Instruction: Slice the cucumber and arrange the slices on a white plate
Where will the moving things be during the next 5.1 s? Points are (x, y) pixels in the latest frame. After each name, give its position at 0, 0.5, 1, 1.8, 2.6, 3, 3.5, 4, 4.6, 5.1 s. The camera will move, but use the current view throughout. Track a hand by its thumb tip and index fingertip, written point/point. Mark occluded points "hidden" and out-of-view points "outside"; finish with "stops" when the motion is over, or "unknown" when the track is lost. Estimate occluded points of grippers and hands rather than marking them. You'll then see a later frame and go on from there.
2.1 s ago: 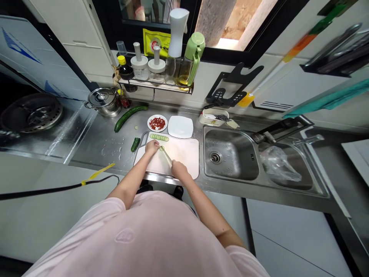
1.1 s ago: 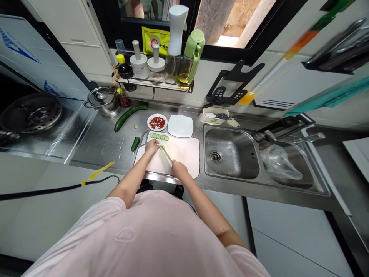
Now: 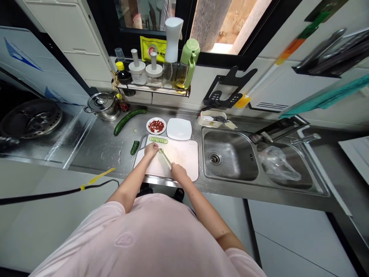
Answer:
kitchen knife: (167, 158) (169, 161) (181, 162) (188, 160) (188, 159) (188, 159) (188, 159) (188, 159) (188, 159) (173, 161)
round cucumber slice: (160, 151) (161, 151) (161, 150) (161, 151) (148, 144) stops
round cucumber slice: (165, 142) (165, 142) (165, 142) (165, 142) (165, 142) (165, 142) (165, 142) (165, 140) (164, 149) (163, 151)
left hand: (159, 149)/(157, 148) (158, 149)/(158, 148) (161, 151)/(160, 148) (159, 150)/(159, 148) (147, 144)/(148, 141) (150, 146)/(149, 142) (162, 145)/(162, 140) (166, 142)/(167, 141) (164, 148)/(163, 147) (159, 149)/(160, 147)
right hand: (174, 169)/(172, 168) (177, 175)/(175, 173) (186, 174)/(186, 175) (191, 171)/(190, 172) (191, 171)/(190, 172) (191, 171)/(191, 172) (191, 171)/(190, 172) (191, 171)/(190, 172) (191, 171)/(190, 171) (180, 173)/(180, 173)

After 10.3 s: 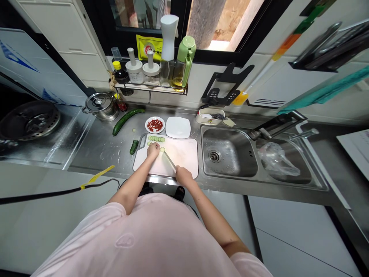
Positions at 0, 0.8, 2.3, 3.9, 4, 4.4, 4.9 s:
kitchen knife: (171, 161) (173, 161) (184, 158) stops
round cucumber slice: (162, 149) (163, 150) (150, 144) stops
round cucumber slice: (163, 140) (163, 140) (163, 140) (163, 139) (163, 140) (164, 148) (164, 149)
left hand: (158, 147)/(159, 147) (161, 148)/(160, 147) (147, 146)/(148, 144) (162, 141)/(164, 139) (162, 141)/(163, 139) (162, 148)/(162, 145) unknown
right hand: (179, 173)/(177, 172) (179, 172)/(180, 172) (188, 170)/(188, 167) stops

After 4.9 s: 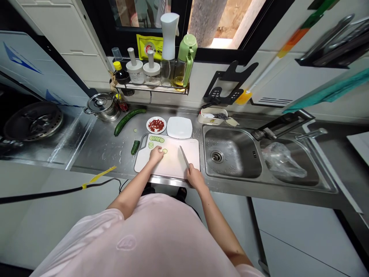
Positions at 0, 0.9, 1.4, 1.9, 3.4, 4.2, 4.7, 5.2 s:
kitchen knife: (184, 157) (172, 162) stops
right hand: (188, 170)/(189, 169) (180, 174)/(179, 173) (178, 176)/(177, 174) (177, 172)/(176, 170) stops

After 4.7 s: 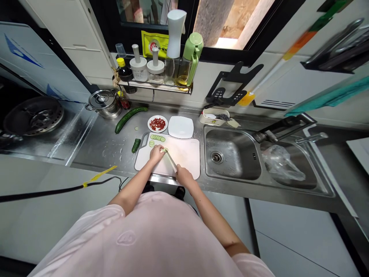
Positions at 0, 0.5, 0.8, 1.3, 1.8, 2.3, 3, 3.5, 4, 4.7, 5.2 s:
kitchen knife: (172, 160) (171, 160) (171, 159) (173, 163) (171, 159) (174, 164) (189, 158) stops
round cucumber slice: (165, 151) (166, 151) (165, 151) (165, 150) (166, 150) (166, 150) (166, 150) (165, 152) (154, 148) (151, 145) (151, 144)
left hand: (164, 152)/(164, 149) (164, 152)/(164, 149) (164, 152)/(163, 149) (164, 152)/(164, 149) (164, 152)/(164, 149) (165, 152)/(164, 149) (166, 151)/(164, 149) (164, 152)/(164, 151) (154, 148)/(153, 147) (150, 147)/(150, 145) (152, 144)/(151, 141)
right hand: (178, 172)/(177, 170) (178, 172)/(177, 170) (178, 171)/(176, 169) (180, 177)/(179, 174) (178, 172)/(176, 169) (181, 178)/(180, 176) (190, 171)/(189, 171) stops

